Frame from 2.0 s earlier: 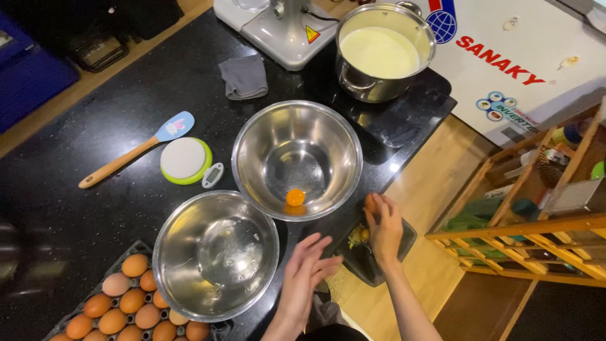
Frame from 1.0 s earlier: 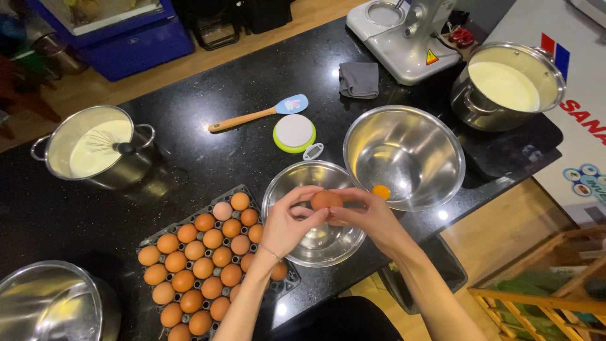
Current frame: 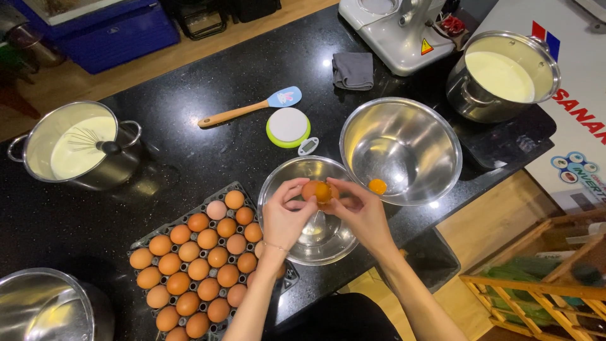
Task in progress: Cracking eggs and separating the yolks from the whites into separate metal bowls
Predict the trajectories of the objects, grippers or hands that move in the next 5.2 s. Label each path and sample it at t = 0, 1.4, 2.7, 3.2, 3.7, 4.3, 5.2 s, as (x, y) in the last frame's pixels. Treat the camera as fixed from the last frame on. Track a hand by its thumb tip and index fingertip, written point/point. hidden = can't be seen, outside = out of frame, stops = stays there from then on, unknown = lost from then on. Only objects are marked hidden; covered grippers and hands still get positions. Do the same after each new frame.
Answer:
brown egg: (320, 192) (305, 183) (307, 184) (311, 181) (387, 137) (412, 135) (490, 244)
left hand: (317, 201)/(309, 180) (296, 196)/(282, 171) (307, 199)/(286, 173) (315, 193)/(293, 166) (390, 145)/(375, 120) (396, 146)/(378, 129) (250, 261)/(240, 249)
right hand: (327, 202)/(327, 179) (325, 198)/(333, 169) (322, 197)/(327, 172) (324, 197)/(331, 169) (395, 160)/(409, 136) (429, 147)/(442, 128) (482, 260)/(489, 254)

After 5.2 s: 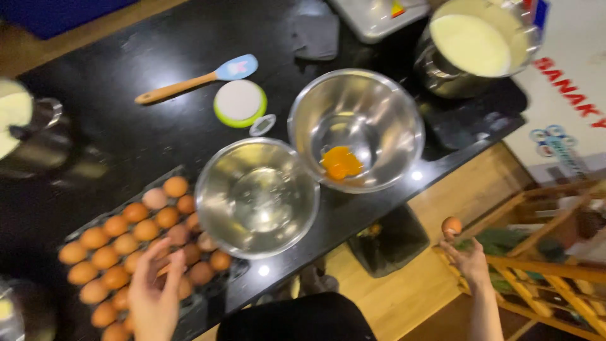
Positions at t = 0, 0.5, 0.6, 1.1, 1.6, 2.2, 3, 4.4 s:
brown egg: (220, 260) (220, 260) (217, 259) (296, 248) (371, 238) (365, 229) (253, 199) (250, 191)
left hand: (178, 259)/(168, 245) (147, 275)/(152, 259) (142, 282)/(151, 264) (170, 256)/(176, 240) (216, 218)/(223, 208) (241, 205)/(247, 195) (259, 212)/(254, 182) (257, 201)/(252, 180)
right hand: (442, 242)/(450, 236) (223, 278)/(206, 262) (224, 269)/(210, 255) (214, 266)/(204, 257) (361, 235)/(383, 234) (355, 231)/(370, 223) (255, 211)/(266, 178) (256, 200)/(258, 180)

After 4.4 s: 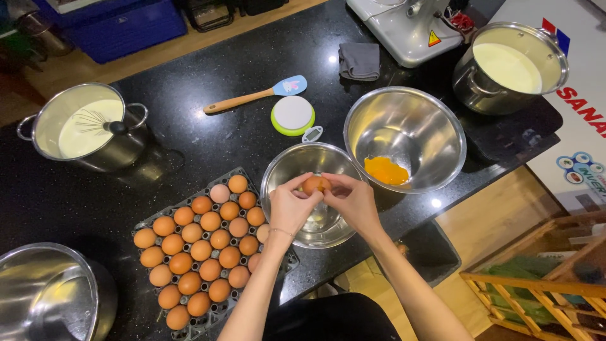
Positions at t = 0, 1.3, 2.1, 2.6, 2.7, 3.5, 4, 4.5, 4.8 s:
brown egg: (316, 186) (322, 172) (313, 178) (309, 176) (311, 175) (314, 165) (314, 167) (308, 168) (315, 169)
left hand: (320, 196)/(314, 178) (323, 192)/(310, 162) (306, 194)/(289, 165) (311, 188)/(301, 160) (312, 186)/(303, 158) (320, 181)/(304, 153) (309, 181)/(289, 152) (308, 185)/(296, 153) (318, 185)/(307, 150)
right hand: (320, 194)/(322, 177) (340, 181)/(341, 154) (338, 192)/(334, 166) (324, 188)/(321, 160) (327, 186)/(324, 160) (326, 175)/(331, 147) (334, 187)/(333, 162) (324, 180)/(325, 150) (334, 181)/(333, 155)

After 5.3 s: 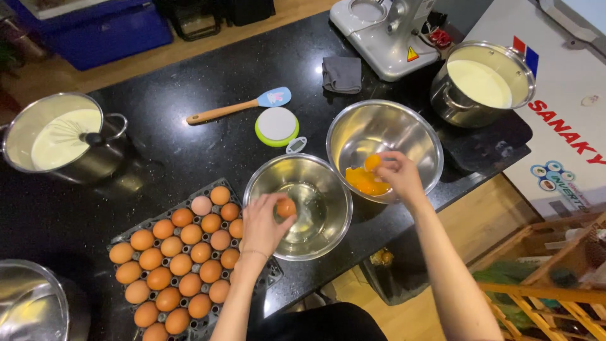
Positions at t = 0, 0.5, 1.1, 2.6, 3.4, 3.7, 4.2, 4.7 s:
brown egg: (286, 207) (328, 152) (441, 230) hidden hidden hidden hidden hidden
pale beige egg: (243, 251) (243, 251) (243, 251) (389, 241) (301, 204) stops
left hand: (295, 222)/(288, 198) (327, 172)/(302, 143) (226, 202)/(226, 189) (279, 223)/(284, 214) (305, 216)/(301, 193) (300, 212)/(294, 191) (303, 210)/(298, 193) (302, 213)/(298, 197)
right hand: (376, 174)/(379, 155) (348, 154)/(355, 136) (455, 234)/(444, 223) (382, 248)/(393, 234) (298, 216)/(302, 189) stops

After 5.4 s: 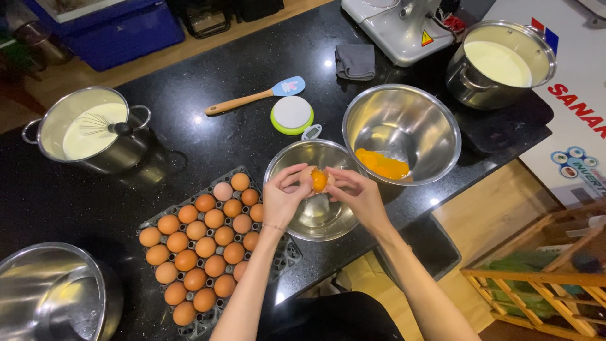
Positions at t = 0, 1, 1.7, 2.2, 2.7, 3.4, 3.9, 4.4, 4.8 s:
pale beige egg: (318, 181) (314, 165) (321, 165) (320, 170) (306, 170) (317, 169) (316, 162) stops
left hand: (315, 182)/(307, 165) (287, 167)/(282, 159) (320, 183)/(301, 155) (332, 186)/(308, 158) (312, 183)/(290, 156) (320, 183)/(311, 153) (314, 175)/(305, 142) (288, 183)/(288, 153) (321, 182)/(305, 149)
right hand: (327, 190)/(329, 170) (329, 176)/(346, 154) (334, 176)/(347, 151) (335, 176)/(325, 159) (346, 194)/(340, 175) (324, 183)/(331, 157) (328, 177)/(335, 154) (338, 171)/(346, 145) (333, 174)/(340, 146)

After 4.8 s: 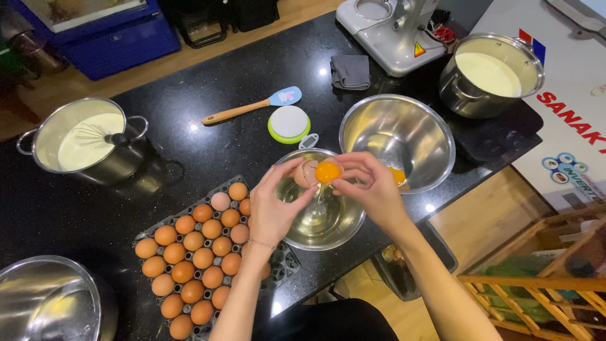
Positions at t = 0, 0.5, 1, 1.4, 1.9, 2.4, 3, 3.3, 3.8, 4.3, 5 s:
pale beige egg: (317, 172) (319, 173) (295, 171) (308, 174) (312, 172) (293, 192) (316, 185) (320, 189) (345, 179) (466, 234) hidden
brown egg: (256, 223) (256, 223) (256, 223) (256, 223) (256, 223) (256, 223) (256, 223) (256, 223) (256, 223) (256, 223) (339, 218)
left hand: (320, 192)/(303, 159) (322, 193)/(303, 162) (307, 189)/(288, 157) (310, 191)/(292, 161) (312, 184)/(298, 157) (303, 208)/(293, 183) (333, 198)/(309, 177) (331, 212)/(312, 185) (258, 199)/(236, 182) (261, 237)/(247, 221) (329, 212)/(352, 215)
right hand: (331, 184)/(337, 156) (338, 185)/(335, 162) (343, 202)/(338, 193) (324, 186)/(326, 159) (328, 185)/(333, 160) (375, 154)/(382, 133) (365, 167)/(374, 146) (328, 193)/(330, 181) (351, 183)/(356, 171) (472, 241)/(474, 232) (343, 230)/(347, 201)

